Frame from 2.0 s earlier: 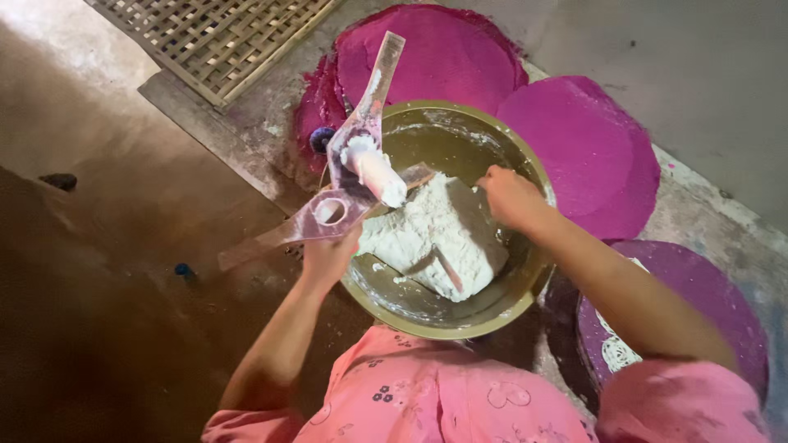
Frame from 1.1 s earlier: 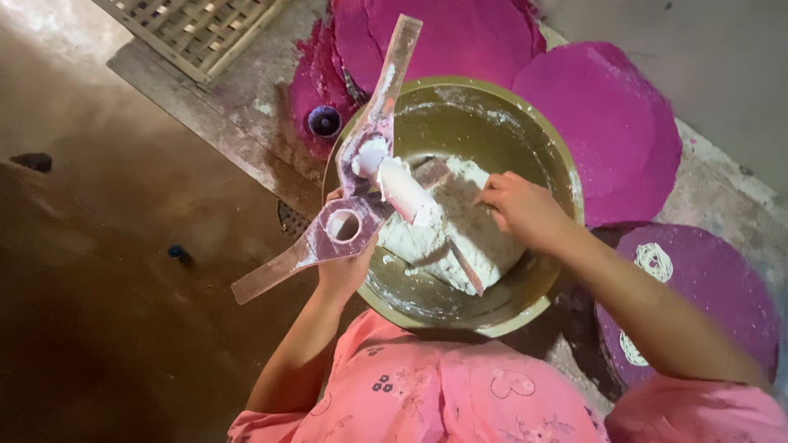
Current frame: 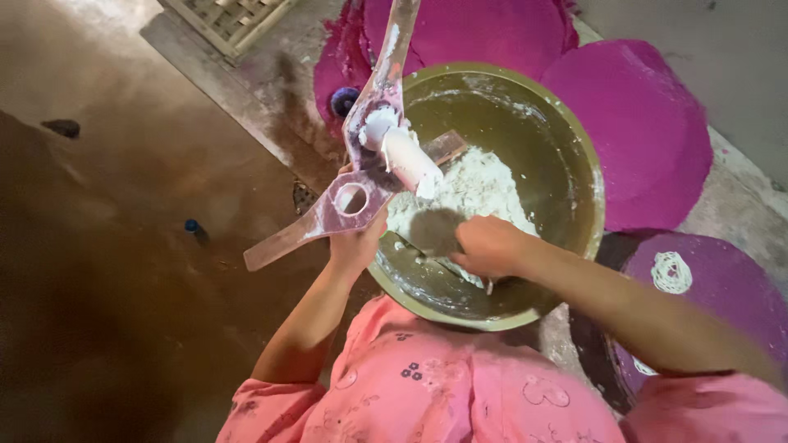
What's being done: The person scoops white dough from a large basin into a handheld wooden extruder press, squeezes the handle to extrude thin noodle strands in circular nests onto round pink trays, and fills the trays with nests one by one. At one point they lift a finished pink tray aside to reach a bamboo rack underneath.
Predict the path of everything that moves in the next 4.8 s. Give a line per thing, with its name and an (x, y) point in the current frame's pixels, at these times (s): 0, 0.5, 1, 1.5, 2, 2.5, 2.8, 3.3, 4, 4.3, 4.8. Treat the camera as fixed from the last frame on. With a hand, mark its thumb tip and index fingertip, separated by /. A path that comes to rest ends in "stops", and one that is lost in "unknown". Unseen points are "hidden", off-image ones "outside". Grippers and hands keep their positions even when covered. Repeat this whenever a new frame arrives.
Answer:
wooden noodle press barrel half with red nozzle: (351, 199) (348, 192) (348, 188) (361, 166) (465, 224) (436, 164) (453, 169) (411, 157) (425, 168) (417, 165) (467, 216)
wooden noodle press plunger half: (379, 127) (369, 116) (371, 112) (385, 82) (516, 191) (473, 94) (491, 81) (496, 132) (519, 128) (486, 100) (524, 180)
flat wooden spatula: (443, 258) (454, 196) (421, 208) (465, 228) (479, 218) (480, 193) (493, 192) (544, 190) (532, 163) (549, 182) (492, 224)
left hand: (389, 202)/(366, 169) (384, 191)/(367, 166) (382, 190)/(370, 171) (388, 163)/(365, 128) (488, 251)/(507, 209) (450, 167)/(439, 121) (470, 176)/(437, 98) (430, 193)/(437, 170) (451, 207)/(461, 188) (452, 197)/(452, 150) (491, 234)/(494, 176)
right hand: (457, 256)/(482, 256) (488, 203)/(485, 197) (440, 218)/(426, 208) (530, 260)/(507, 247) (534, 269)/(525, 254) (523, 252)/(518, 210) (533, 237)/(520, 204) (600, 227)/(573, 206) (566, 199)/(546, 180) (620, 217)/(588, 198) (549, 255)/(535, 231)

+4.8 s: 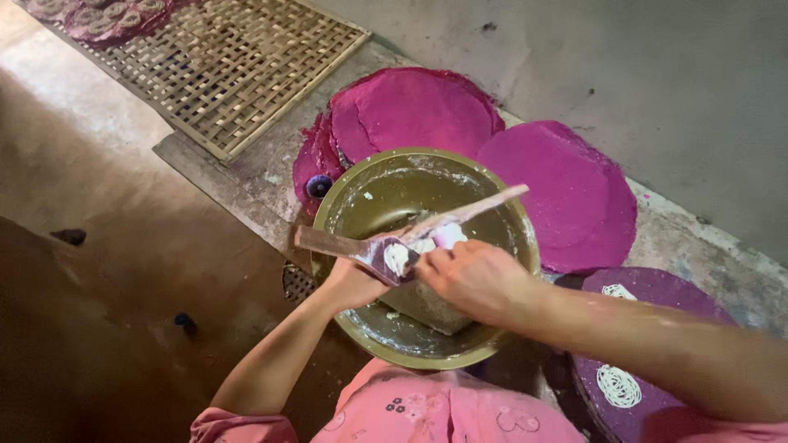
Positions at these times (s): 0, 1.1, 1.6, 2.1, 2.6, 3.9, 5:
wooden noodle press barrel half with red nozzle: (393, 258) (433, 267) (590, 404) (665, 433) outside (692, 396) (669, 348)
wooden noodle press plunger half: (431, 226) (512, 235) outside outside outside (751, 396) (708, 338)
flat wooden spatula: (416, 265) hidden (483, 283) stops
round purple mesh tray: (659, 351) (659, 351) (659, 351) (659, 351) (640, 378) (692, 383) (692, 383)
left hand: (413, 271)/(409, 226) (453, 313)/(471, 288) (607, 433)/(605, 409) outside (579, 304)/(580, 298) (659, 270)/(705, 289) (620, 237)/(644, 254)
right hand: (448, 276)/(434, 259) (552, 233)/(516, 194) outside/(764, 442) outside outside (770, 439)/outside (734, 369)/(722, 406)

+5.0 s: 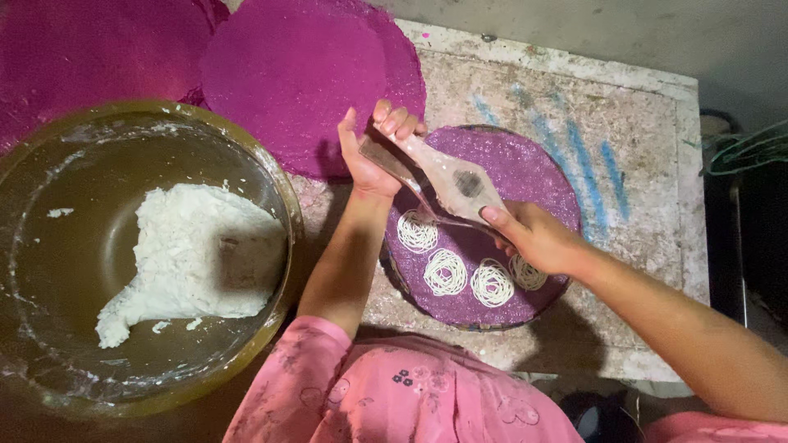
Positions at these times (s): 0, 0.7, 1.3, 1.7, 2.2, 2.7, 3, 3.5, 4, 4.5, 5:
wooden noodle press barrel half with red nozzle: (437, 215) (456, 197) (442, 175) (442, 168) (450, 162) (466, 149) (483, 211) (473, 235) (481, 234) (495, 217) (531, 199)
wooden noodle press plunger half: (465, 187) (489, 178) (464, 147) (465, 140) (477, 134) (494, 135) (516, 190) (501, 216) (507, 216) (524, 201) (565, 191)
round purple mesh tray: (483, 226) (483, 226) (483, 226) (483, 226) (483, 226) (483, 232) (487, 232) (493, 240) (493, 240) (493, 240) (490, 247)
left hand: (352, 112)/(378, 123) (402, 217)/(403, 187) (362, 78)/(387, 92) (373, 76)/(391, 85) (371, 68)/(418, 67) (414, 138)/(422, 130) (429, 164)/(433, 145) (400, 125)/(423, 156) (406, 129)/(427, 159) (457, 155)/(482, 180) (450, 234)/(459, 191)
right hand: (491, 210)/(502, 242) (511, 203)/(502, 230) (493, 169)/(497, 206) (489, 161)/(495, 197) (504, 154)/(507, 191) (518, 158)/(511, 185) (544, 220)/(534, 259) (526, 237)/(523, 258) (533, 234)/(533, 259) (548, 227)/(554, 247) (574, 226)/(571, 231)

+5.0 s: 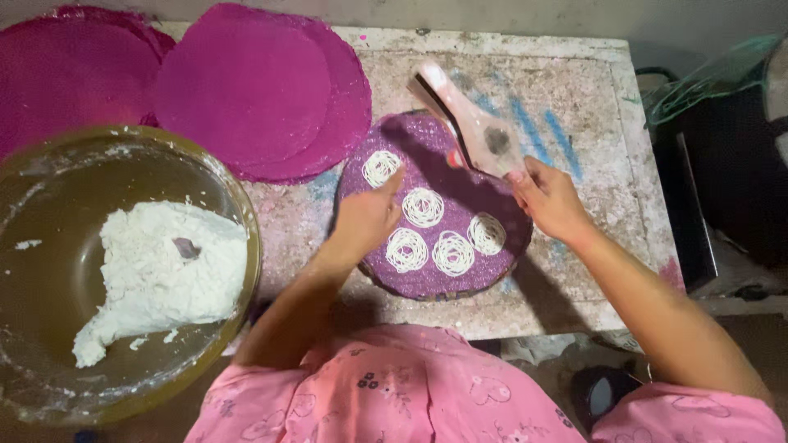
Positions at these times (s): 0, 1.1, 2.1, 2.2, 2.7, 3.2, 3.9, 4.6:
wooden noodle press barrel half with red nozzle: (465, 155) (15, 352) outside outside outside outside outside (24, 300)
wooden noodle press plunger half: (494, 141) (176, 300) outside outside outside outside outside (30, 228)
flat wooden spatula: (186, 249) (186, 249) (186, 249) (186, 249) (152, 241) (130, 280) (130, 248) (55, 291)
round purple mesh tray: (435, 206) (382, 184) stops
left hand: (400, 202)/(402, 161) (57, 365)/(94, 346) outside outside outside outside (1, 302)/outside (67, 298)/(12, 263)
right hand: (505, 171)/(509, 180) (215, 266)/(206, 232) outside outside (193, 224)/(189, 213) (149, 282)/(142, 274) (135, 229)/(180, 236) (88, 287)/(65, 279)

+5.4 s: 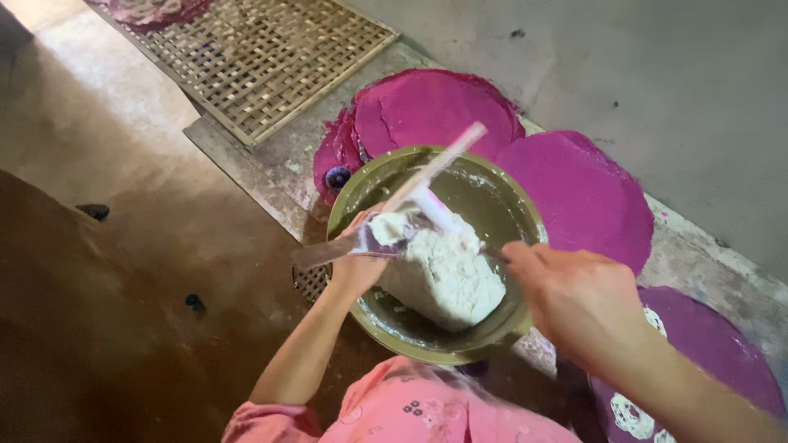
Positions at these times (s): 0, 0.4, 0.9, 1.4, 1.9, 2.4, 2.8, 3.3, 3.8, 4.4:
wooden noodle press barrel half with red nozzle: (387, 233) (396, 215) (376, 201) (478, 322) (527, 430) outside outside outside outside outside
wooden noodle press plunger half: (416, 187) (414, 162) (392, 150) (594, 305) outside outside outside outside outside outside
flat wooden spatula: (486, 251) (439, 277) (450, 271) (439, 253) stops
round purple mesh tray: (683, 369) (683, 369) (683, 369) (683, 369) (683, 369) (683, 369) (678, 408) (668, 403) (676, 410) (676, 410)
left hand: (404, 242)/(404, 220) (407, 224)/(399, 192) (374, 207)/(369, 179) (486, 359)/(501, 329) outside/(566, 423) (602, 395)/(589, 335) (564, 357)/(563, 327) (589, 350)/(577, 322) (723, 387)/outside (680, 358)/(698, 372)
right hand: (519, 281)/(499, 252) (466, 292)/(454, 261) (471, 288)/(459, 265) (622, 296)/(599, 218) outside/(597, 420) outside outside outside outside outside

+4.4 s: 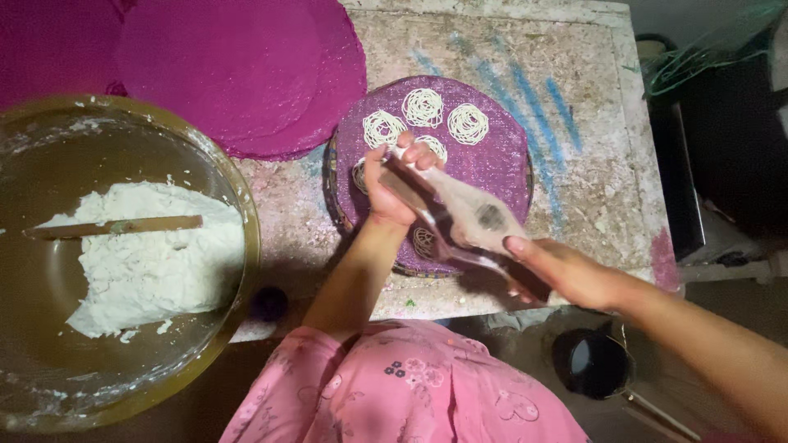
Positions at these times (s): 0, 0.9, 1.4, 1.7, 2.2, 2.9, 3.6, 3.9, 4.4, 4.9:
wooden noodle press barrel half with red nozzle: (451, 246) (460, 230) (510, 202) (538, 224) (550, 219) (452, 263) (452, 238) (458, 244) (458, 219) (465, 230)
wooden noodle press plunger half: (484, 218) (496, 211) (561, 210) (588, 248) (604, 231) (489, 241) (478, 213) (482, 216) (486, 201) (494, 207)
left hand: (380, 145)/(399, 146) (418, 166)/(444, 184) (427, 260)/(455, 216) (426, 252)/(444, 231) (403, 250)/(421, 232) (354, 149)/(415, 139) (354, 127)/(384, 153) (360, 137)/(389, 159) (416, 177)/(440, 203) (375, 141)/(426, 137)
right hand: (515, 237)/(516, 288) (526, 236)/(519, 266) (574, 255)/(519, 234) (596, 290)/(535, 255) (603, 278)/(547, 245) (519, 251)/(491, 287) (505, 230)/(508, 263) (510, 231)/(521, 269) (515, 221)/(513, 246) (530, 220)/(510, 258)

